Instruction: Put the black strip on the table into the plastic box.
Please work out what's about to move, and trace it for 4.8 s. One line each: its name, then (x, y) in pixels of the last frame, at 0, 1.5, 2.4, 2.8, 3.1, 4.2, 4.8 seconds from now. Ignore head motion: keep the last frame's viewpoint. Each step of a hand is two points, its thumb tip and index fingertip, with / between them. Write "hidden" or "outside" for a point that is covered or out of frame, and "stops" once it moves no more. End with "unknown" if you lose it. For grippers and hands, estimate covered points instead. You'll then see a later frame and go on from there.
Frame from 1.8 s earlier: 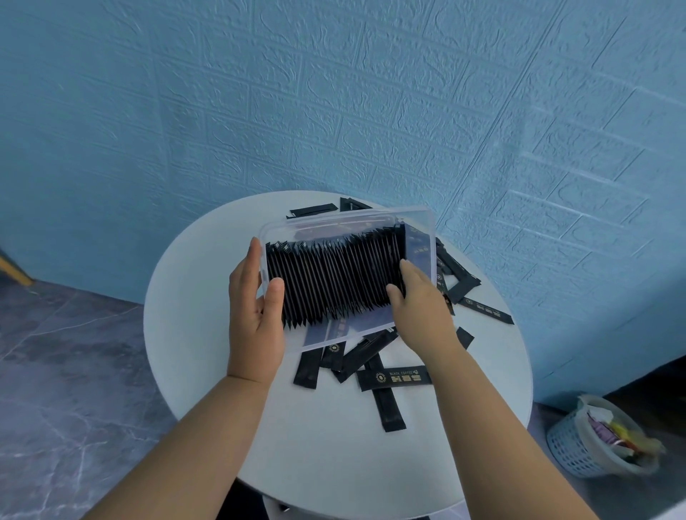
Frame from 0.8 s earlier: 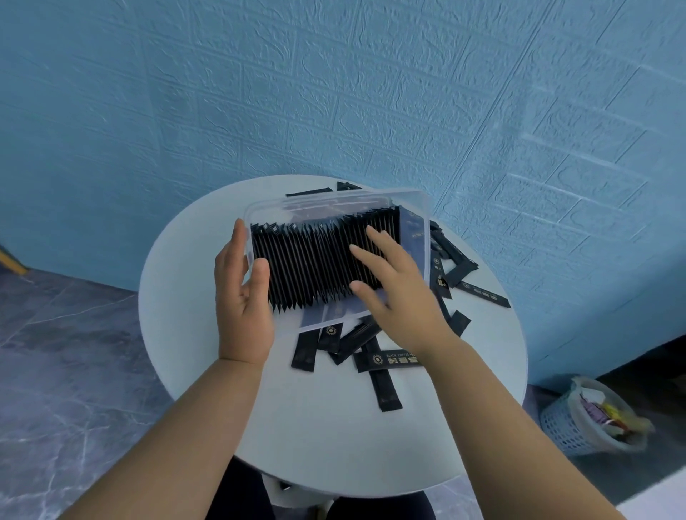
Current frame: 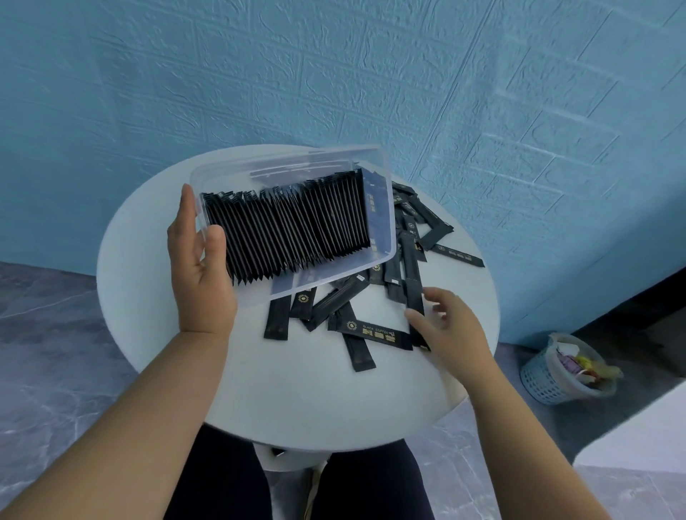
black strip packet: (416, 313) (393, 322) (289, 257) (311, 249) (355, 184) (333, 203) (331, 215)
black strip packet with gold print: (377, 333) (381, 325) (270, 273) (272, 263) stops
black strip packet: (355, 339) (364, 329) (285, 269) (280, 264) stops
black strip packet: (336, 301) (332, 326) (331, 365) stops
left hand: (216, 229)/(181, 196) (218, 228)/(178, 193) (221, 230)/(184, 190) (221, 228)/(190, 189) stops
right hand: (408, 315)/(418, 288) (384, 338)/(396, 337) (288, 272)/(279, 243) (304, 256)/(305, 246) (348, 181)/(343, 188) (333, 200)/(339, 208) (331, 211)/(335, 215)

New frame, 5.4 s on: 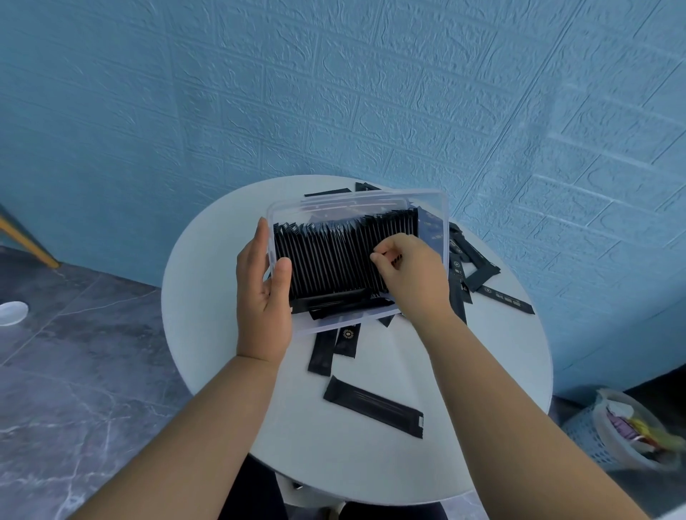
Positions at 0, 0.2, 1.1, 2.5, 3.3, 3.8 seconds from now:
black strip packet with gold print: (329, 300) (327, 301) (406, 214) (384, 259) hidden hidden
black strip packet: (350, 308) (350, 308) (350, 308) (350, 308) (358, 285) (426, 209)
right hand: (375, 251)/(373, 250) (331, 291)/(327, 275) (399, 220)/(408, 235) (382, 252)/(381, 253) (357, 274)/(354, 277) (421, 209)/(428, 220)

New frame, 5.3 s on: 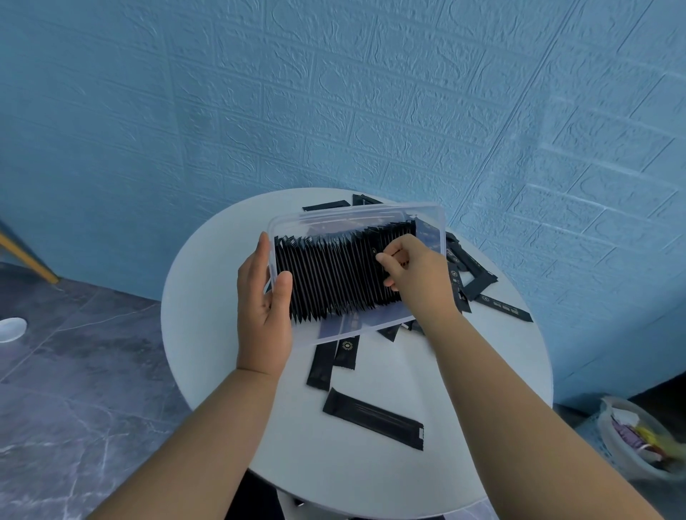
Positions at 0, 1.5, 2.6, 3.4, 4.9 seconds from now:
clear plastic box of black strips: (357, 271) (357, 272) (318, 255) (334, 261) (359, 278)
black strip packet: (374, 419) (374, 419) (390, 403) (380, 392) (372, 278)
black strip packet with gold print: (348, 343) (348, 343) (348, 343) (371, 354) (363, 290)
black strip packet: (322, 362) (322, 362) (322, 362) (361, 391) (362, 288)
left hand: (283, 272)/(262, 236) (284, 271)/(261, 235) (242, 267)/(209, 238) (260, 268)/(230, 236) (289, 283)/(258, 248)
right hand: (380, 252)/(385, 257) (324, 287)/(337, 223) (381, 417)/(394, 416) (359, 411)/(350, 362) (379, 298)/(374, 292)

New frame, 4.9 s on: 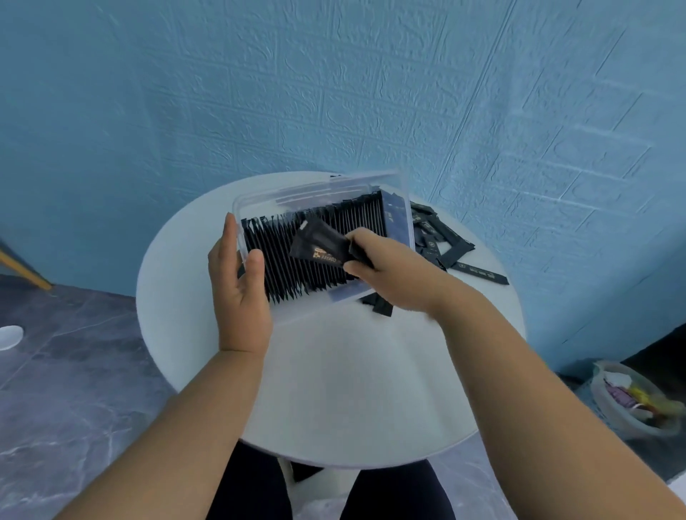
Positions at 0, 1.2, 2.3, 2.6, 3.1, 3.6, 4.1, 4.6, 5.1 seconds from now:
black strip packet: (332, 240) (374, 189) (342, 217) (337, 228) (339, 240) hidden hidden hidden hidden
black strip packet with gold print: (325, 253) (305, 282) (305, 282) (305, 282) (305, 282) (305, 287) (366, 178) (343, 194) (335, 235)
black strip packet: (318, 247) (302, 286) stops
left hand: (254, 252)/(220, 219) (256, 248)/(232, 215) stops
right hand: (343, 262)/(339, 256) (362, 194)/(370, 198) (336, 230)/(345, 227) (337, 221)/(345, 227) (335, 239)/(336, 241) (313, 285)/(306, 276) (363, 190)/(372, 200) (345, 206)/(355, 217) (335, 244)/(347, 244)

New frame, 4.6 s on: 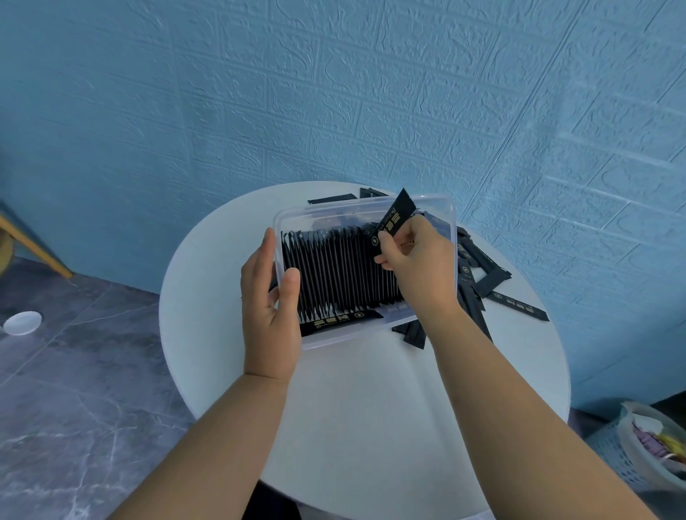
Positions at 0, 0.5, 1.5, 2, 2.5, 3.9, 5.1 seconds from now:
black strip packet with gold print: (390, 221) (374, 261) hidden hidden hidden hidden hidden
black strip packet: (341, 319) (341, 319) (332, 325) (377, 284) (393, 216) (374, 264) hidden
right hand: (385, 229)/(395, 242) (369, 267)/(382, 269) (338, 320)/(336, 316) (379, 290)/(383, 290) (383, 223)/(394, 235) (364, 257)/(371, 257) (359, 286)/(387, 240)

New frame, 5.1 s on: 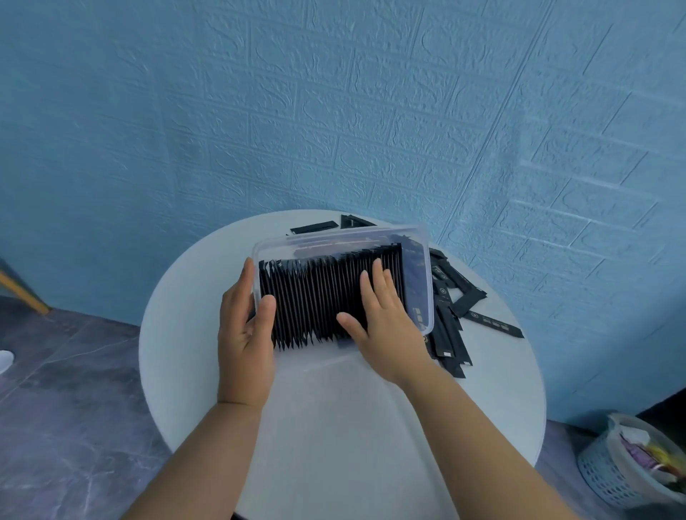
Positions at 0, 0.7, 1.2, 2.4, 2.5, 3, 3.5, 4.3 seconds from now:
bunch of black strip packets: (448, 336) (448, 336) (448, 336) (444, 376) (446, 376) (474, 380) (435, 299) (288, 301)
left hand: (268, 298)/(249, 261) (261, 288)/(245, 253) (260, 280)/(238, 249) (260, 297)/(236, 264) (263, 297)/(238, 264) (261, 297)/(237, 264) (261, 298)/(242, 265) (264, 300)/(246, 263)
right hand: (339, 312)/(364, 266) (336, 316)/(352, 266) (432, 308)/(427, 291) (421, 380)/(445, 376) (426, 381)/(446, 381) (460, 387)/(471, 387) (408, 298)/(412, 289) (279, 312)/(291, 306)

